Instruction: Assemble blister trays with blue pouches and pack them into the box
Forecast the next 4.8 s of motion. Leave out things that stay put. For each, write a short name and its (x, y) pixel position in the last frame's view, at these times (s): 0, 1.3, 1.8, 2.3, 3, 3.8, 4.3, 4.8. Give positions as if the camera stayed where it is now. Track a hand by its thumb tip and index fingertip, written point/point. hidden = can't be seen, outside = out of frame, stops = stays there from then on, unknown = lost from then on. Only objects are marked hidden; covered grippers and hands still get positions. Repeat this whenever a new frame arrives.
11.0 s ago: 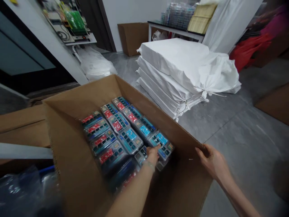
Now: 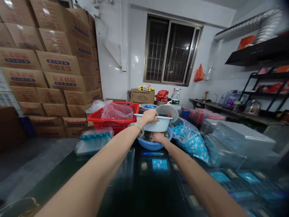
white basin of blue tools: (155, 121) (155, 131) stops
small beige packet: hidden (158, 176) outside outside hidden hidden hidden hidden
left hand: (159, 120)/(156, 118) (155, 172)/(153, 177) outside outside unknown
right hand: (150, 136)/(150, 133) (159, 179)/(159, 175) outside outside unknown

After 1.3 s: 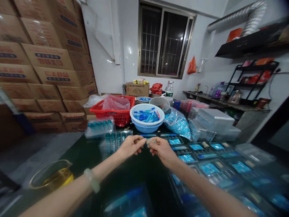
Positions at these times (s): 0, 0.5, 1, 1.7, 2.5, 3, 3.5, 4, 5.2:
small beige packet: (148, 142) (132, 177) (133, 202) outside outside outside outside outside outside
left hand: (146, 139)/(145, 144) (133, 173)/(131, 176) (134, 201)/(131, 205) outside outside outside outside outside outside
right hand: (148, 143)/(149, 142) (137, 180)/(138, 178) (134, 202)/(137, 191) outside outside outside outside outside outside

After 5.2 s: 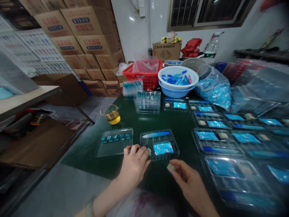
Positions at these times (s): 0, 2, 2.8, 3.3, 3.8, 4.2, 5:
clear blister lid with teal pieces: (115, 142) (117, 142) (113, 151) (102, 163) (117, 151) (137, 122) (159, 142)
left hand: (148, 158)/(150, 152) (114, 155)/(115, 132) (98, 163)/(93, 142) (82, 180)/(96, 166) (77, 162)/(119, 133) (124, 118)/(143, 115) (166, 158)/(168, 132)
right hand: (172, 169)/(169, 164) (165, 104)/(164, 97) (117, 168)/(119, 168) (94, 193)/(97, 185) (110, 195)/(109, 195) (174, 175)/(169, 167) (175, 173)/(169, 169)

